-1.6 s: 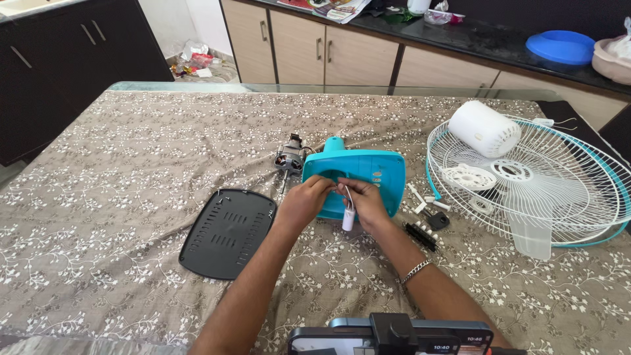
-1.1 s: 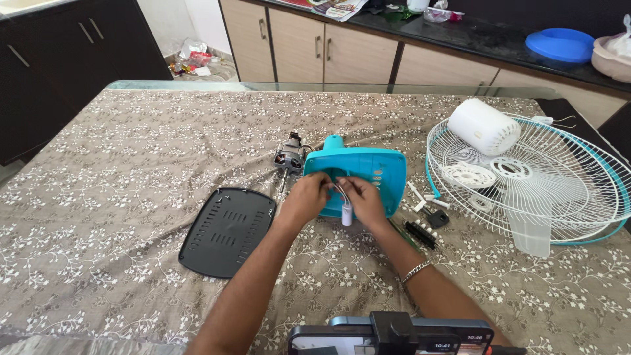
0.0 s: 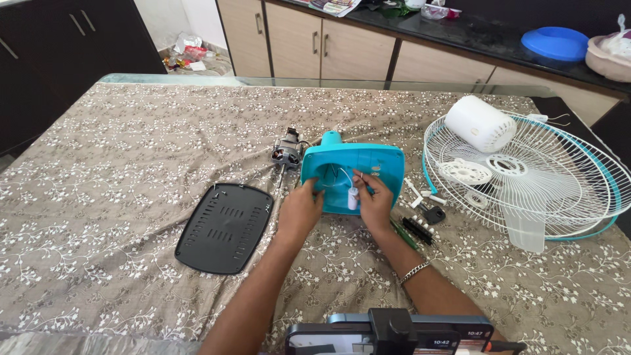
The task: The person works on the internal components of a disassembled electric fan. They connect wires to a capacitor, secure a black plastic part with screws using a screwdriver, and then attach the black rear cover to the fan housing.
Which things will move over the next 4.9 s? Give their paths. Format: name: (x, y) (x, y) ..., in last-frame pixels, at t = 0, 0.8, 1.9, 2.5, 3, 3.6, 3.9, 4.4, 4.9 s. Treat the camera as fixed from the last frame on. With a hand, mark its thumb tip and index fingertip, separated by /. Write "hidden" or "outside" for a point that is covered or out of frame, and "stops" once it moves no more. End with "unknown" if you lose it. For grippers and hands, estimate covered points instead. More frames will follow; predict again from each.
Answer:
left hand: (321, 193)/(316, 180) (317, 188)/(315, 175) (318, 184)/(316, 182) (312, 184)/(313, 184) (326, 174)/(325, 171) (326, 186)/(327, 183) (327, 186)/(328, 184) (321, 187)/(323, 180) (325, 185)/(326, 179)
right hand: (356, 178)/(354, 171) (353, 183)/(351, 174) (350, 185)/(349, 176) (350, 186)/(348, 179) (345, 190)/(341, 179) (340, 185)/(338, 179) (337, 187)/(334, 179) stops

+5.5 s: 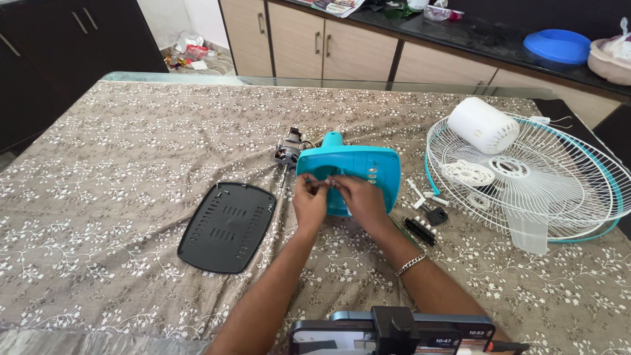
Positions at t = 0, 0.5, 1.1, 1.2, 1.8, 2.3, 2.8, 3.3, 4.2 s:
left hand: (326, 181)/(316, 180) (328, 185)/(320, 174) (319, 187)/(328, 180) (323, 185)/(326, 179) (327, 181)/(329, 181) (322, 186)/(334, 177) (328, 180)/(326, 178) stops

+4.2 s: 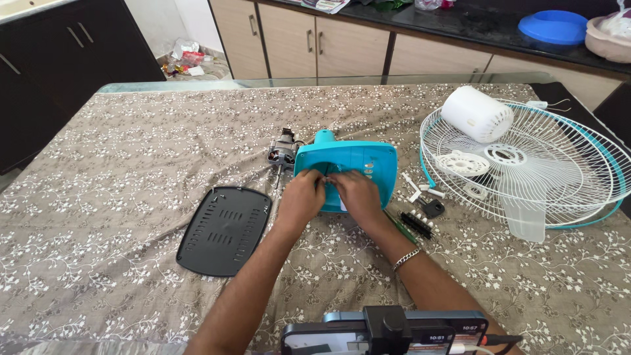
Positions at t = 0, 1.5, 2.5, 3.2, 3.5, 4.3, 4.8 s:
left hand: (321, 180)/(321, 179) (329, 177)/(329, 191) (250, 199)/(251, 193) (259, 208)/(262, 203) (260, 213)/(261, 208) (255, 216)/(258, 208) (255, 219)/(260, 209)
right hand: (332, 182)/(331, 176) (334, 178)/(331, 171) (361, 199)/(364, 196) (341, 227)/(343, 221) stops

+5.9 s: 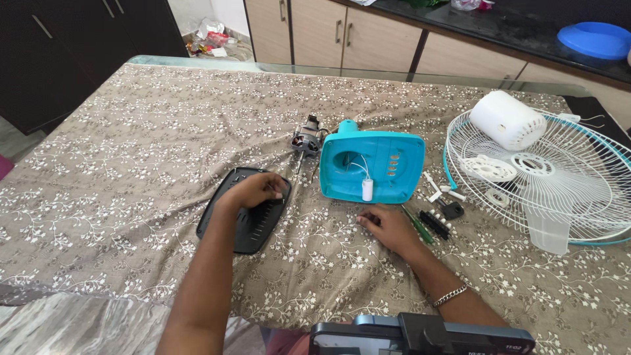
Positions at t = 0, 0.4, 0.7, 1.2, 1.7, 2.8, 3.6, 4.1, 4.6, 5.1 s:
white cylindrical capacitor with wires: (368, 189) (368, 189) (368, 189) (368, 189) (368, 189) (372, 185) (372, 173) stops
small metal screw: (281, 194) (286, 180) (328, 188) (362, 203) (367, 202) hidden hidden hidden hidden hidden
left hand: (279, 197)/(284, 188) (282, 183)/(281, 170) (325, 189)/(318, 170) (361, 202)/(354, 184) (359, 203)/(360, 190) (362, 189)/(361, 182) (366, 169)/(360, 162) (364, 166)/(365, 156) (357, 173)/(368, 159) (354, 174)/(360, 160)
right hand: (359, 220)/(360, 216) (360, 219)/(360, 214) (362, 213)/(358, 208) (371, 206)/(364, 201) (374, 206)/(376, 207) (379, 200)/(376, 196) (375, 188)/(384, 169) (369, 179)/(376, 165) stops

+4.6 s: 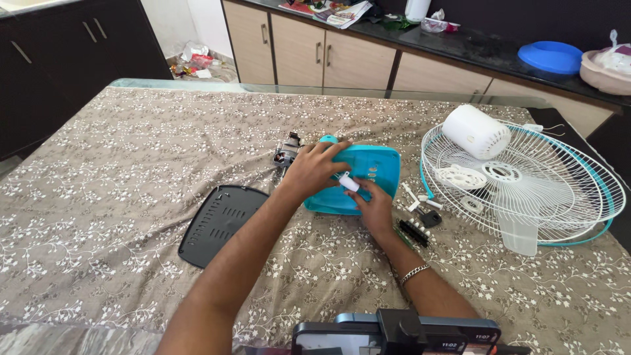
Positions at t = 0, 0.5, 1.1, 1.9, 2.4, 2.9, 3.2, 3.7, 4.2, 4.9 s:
white cylindrical capacitor with wires: (349, 183) (347, 183) (353, 206) (353, 204) (355, 192) (349, 187) (348, 186) stops
left hand: (337, 186)/(346, 172) (334, 186)/(339, 173) (334, 185)/(339, 173) (338, 198)/(345, 197) (347, 188)/(346, 184) (331, 189)/(342, 168) (334, 191)/(342, 174) stops
right hand: (349, 192)/(355, 177) (348, 194)/(355, 178) (349, 197)/(355, 184) (357, 193)/(361, 183) (352, 197)/(356, 184) (345, 194)/(351, 180) (345, 193)/(350, 178) (346, 191)/(352, 176) (361, 185)/(363, 176) (353, 186)/(350, 179)

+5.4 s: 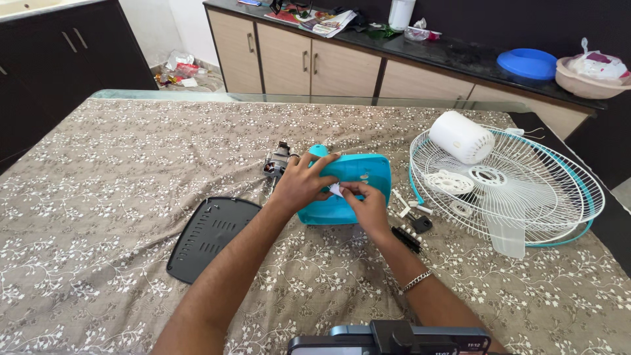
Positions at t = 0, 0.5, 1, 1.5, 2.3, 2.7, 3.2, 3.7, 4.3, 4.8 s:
green-handled screwdriver: hidden hidden hidden hidden hidden hidden (394, 240) (380, 197) (350, 209) (345, 210)
right hand: (342, 188)/(341, 185) (339, 189)/(339, 185) (339, 189)/(339, 187) (340, 187)/(341, 186) (350, 187)/(355, 190) (379, 231)/(389, 217) (394, 250)/(398, 237) (370, 204)/(376, 194) (345, 210)/(351, 202) (342, 210)/(342, 204)

